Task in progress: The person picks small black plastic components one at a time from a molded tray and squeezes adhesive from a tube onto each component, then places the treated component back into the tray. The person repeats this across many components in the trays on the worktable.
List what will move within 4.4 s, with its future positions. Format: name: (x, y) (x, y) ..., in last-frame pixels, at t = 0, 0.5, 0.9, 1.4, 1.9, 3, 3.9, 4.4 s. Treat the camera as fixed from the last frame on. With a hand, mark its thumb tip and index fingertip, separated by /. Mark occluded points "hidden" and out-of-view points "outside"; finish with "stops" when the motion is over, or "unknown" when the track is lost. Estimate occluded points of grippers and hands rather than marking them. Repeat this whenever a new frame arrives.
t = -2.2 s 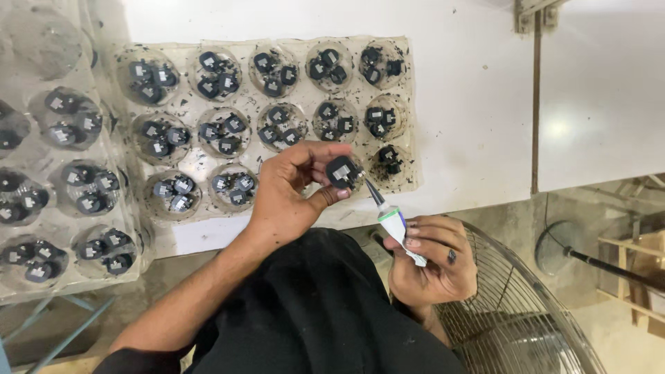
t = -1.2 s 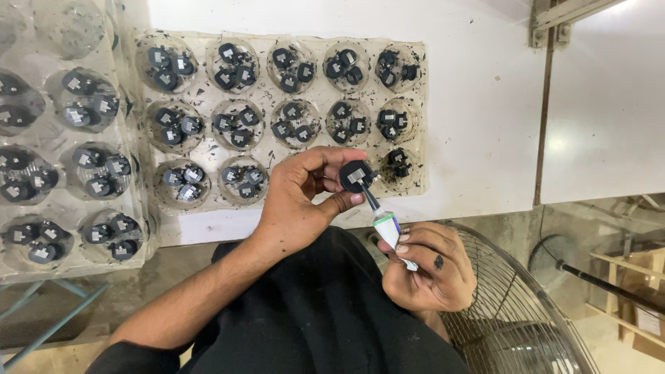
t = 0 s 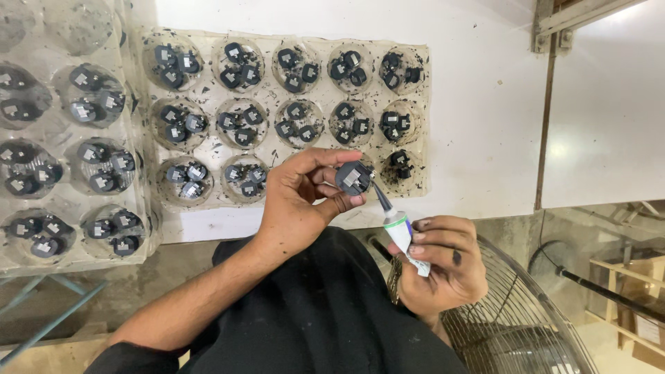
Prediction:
crumpled adhesive tube: (400, 231) (389, 232) (387, 233) (398, 227) (489, 247) (426, 191) (52, 275) outside
small black plastic component: (353, 178) (351, 180) (350, 180) (350, 176) (387, 176) (389, 175) hidden hidden
left hand: (359, 197)/(356, 159) (354, 200)/(356, 162) (354, 200)/(355, 161) (353, 196)/(352, 159) (384, 187)/(384, 168) (388, 184)/(379, 170) outside outside
right hand: (395, 235)/(418, 252) (398, 238)/(409, 250) (396, 238)/(407, 251) (399, 234)/(424, 241) (490, 251)/(512, 276) (427, 197)/(448, 203) (11, 322)/(9, 311) outside

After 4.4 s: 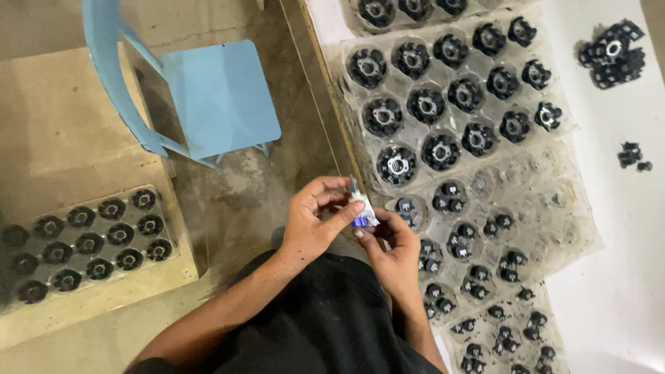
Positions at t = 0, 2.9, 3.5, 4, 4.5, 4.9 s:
crumpled adhesive tube: (362, 210) outside outside hidden hidden hidden
full blue and white adhesive tube: hidden hidden (424, 35) (451, 316) outside outside
right hand: (360, 231)/(366, 216) (384, 114)/(389, 113) (417, 100)/(435, 90) (437, 313)/(450, 319) outside outside

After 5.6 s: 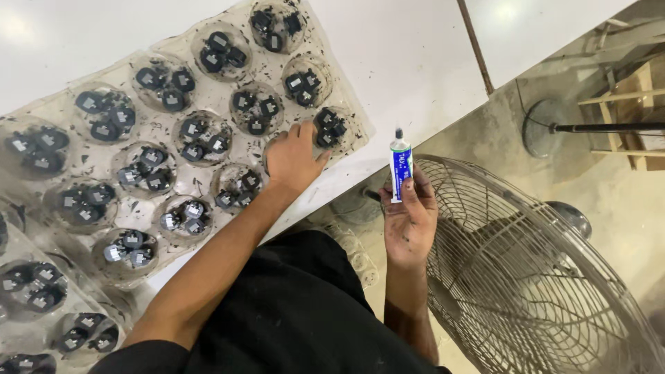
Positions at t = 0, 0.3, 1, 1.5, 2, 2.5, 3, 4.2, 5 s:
full blue and white adhesive tube: (401, 168) (405, 154) (388, 183) (376, 216) (364, 216) (362, 213) (360, 212) (361, 197) (436, 170)
small black plastic component: hidden (324, 124) (283, 161) (267, 183) (264, 183) (262, 179) (263, 174) (275, 180) (322, 144)
left hand: (328, 155)/(312, 133) (333, 152)/(314, 138) (291, 181)/(272, 139) (281, 200)/(254, 159) (274, 202)/(251, 163) (276, 199)/(250, 158) (277, 195)/(251, 153) (263, 197)/(280, 163) (327, 157)/(312, 141)
right hand: (411, 184)/(412, 166) (416, 171)/(415, 153) (401, 196)/(428, 180) (388, 225)/(416, 224) (377, 223)/(403, 233) (377, 219)/(400, 235) (374, 220)/(399, 233) (374, 207)/(401, 219) (457, 191)/(478, 197)

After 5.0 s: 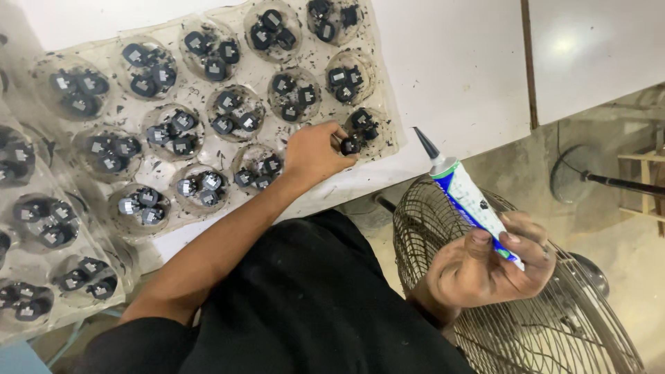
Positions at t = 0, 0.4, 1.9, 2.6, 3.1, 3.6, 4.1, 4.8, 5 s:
full blue and white adhesive tube: (468, 201) (471, 207) (427, 210) (399, 206) (394, 205) (394, 203) (397, 200) stops
small black plastic component: hidden hidden (318, 137) (313, 138) (316, 143) (316, 140) (324, 146) (330, 157) (327, 158)
left hand: (353, 159)/(342, 139) (363, 157)/(342, 138) (349, 152)/(339, 96) (319, 167)/(316, 108) (321, 170)/(320, 115) (327, 168)/(321, 113) (333, 168)/(334, 124) (323, 172)/(334, 139) (315, 169)/(336, 145)
right hand: (486, 227)/(507, 239) (486, 234)/(505, 244) (439, 226)/(472, 246) (409, 219)/(437, 247) (411, 218)/(429, 248) (411, 217)/(427, 246) (411, 213)/(440, 240) (416, 210)/(439, 243) (420, 208)/(438, 244)

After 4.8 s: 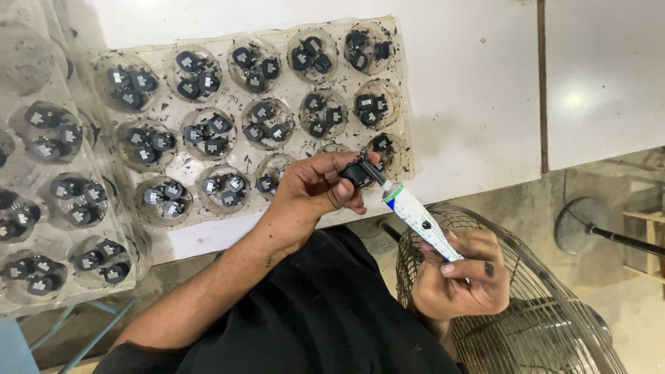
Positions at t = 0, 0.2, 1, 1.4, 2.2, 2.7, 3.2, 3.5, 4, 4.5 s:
full blue and white adhesive tube: (419, 218) (417, 218) (506, 209) (486, 216) (480, 213) (478, 212) (426, 196) (415, 206) (400, 209) (400, 213)
small black plastic component: (357, 172) (355, 172) (387, 164) (393, 159) hidden hidden hidden hidden hidden hidden
small black plastic component: (379, 103) (379, 103) (379, 103) (379, 103) (386, 105) (391, 106) (338, 144) (341, 146) (331, 151) (331, 154)
left hand: (350, 184)/(363, 156) (344, 180)/(364, 162) (389, 175)/(390, 155) (391, 172)/(390, 155) (387, 116)/(381, 95) (392, 116)/(392, 86) (348, 164)/(345, 128) (341, 166)/(346, 124) (331, 173)/(336, 129) (337, 178)/(338, 132)
right hand: (432, 231)/(451, 265) (435, 230)/(450, 266) (506, 239)/(512, 246) (488, 241)/(492, 253) (488, 235)/(492, 248) (486, 230)/(494, 243) (433, 211)/(459, 227) (432, 218)/(454, 244) (419, 220)/(434, 251) (414, 223)/(434, 260)

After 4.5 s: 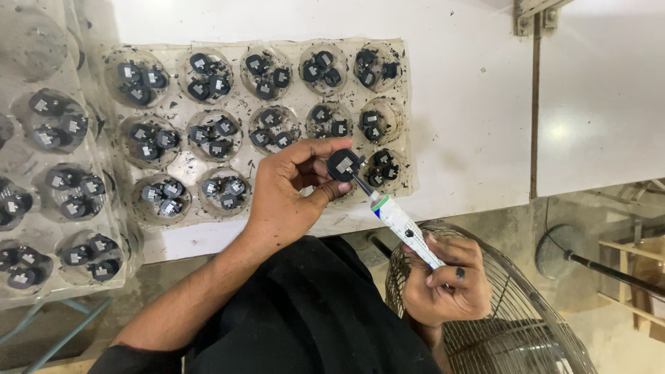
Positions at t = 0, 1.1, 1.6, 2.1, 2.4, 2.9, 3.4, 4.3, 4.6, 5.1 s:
full blue and white adhesive tube: (403, 226) (418, 225) (448, 218) (475, 236) (476, 228) (473, 224) (467, 211) (416, 230) (409, 231) (411, 232)
small black plastic component: (344, 165) (361, 180) (354, 139) (393, 122) (387, 123) stops
small black plastic component: (369, 118) (369, 118) (369, 118) hidden hidden hidden (363, 120) (354, 161) stops
left hand: (344, 189)/(350, 144) (356, 192)/(366, 168) (353, 156)/(351, 126) (388, 134)/(385, 117) (387, 136)/(378, 120) (357, 127)/(365, 121) (366, 135)/(355, 112) (354, 182)/(360, 142) (351, 185)/(358, 145) (355, 188)/(360, 146)
right hand: (416, 238)/(434, 275) (427, 236)/(447, 278) (451, 234)/(476, 266) (483, 253)/(500, 284) (483, 247)/(500, 277) (481, 243)/(496, 271) (472, 233)/(490, 250) (423, 242)/(448, 275) (419, 242)/(437, 279) (418, 241)/(442, 284)

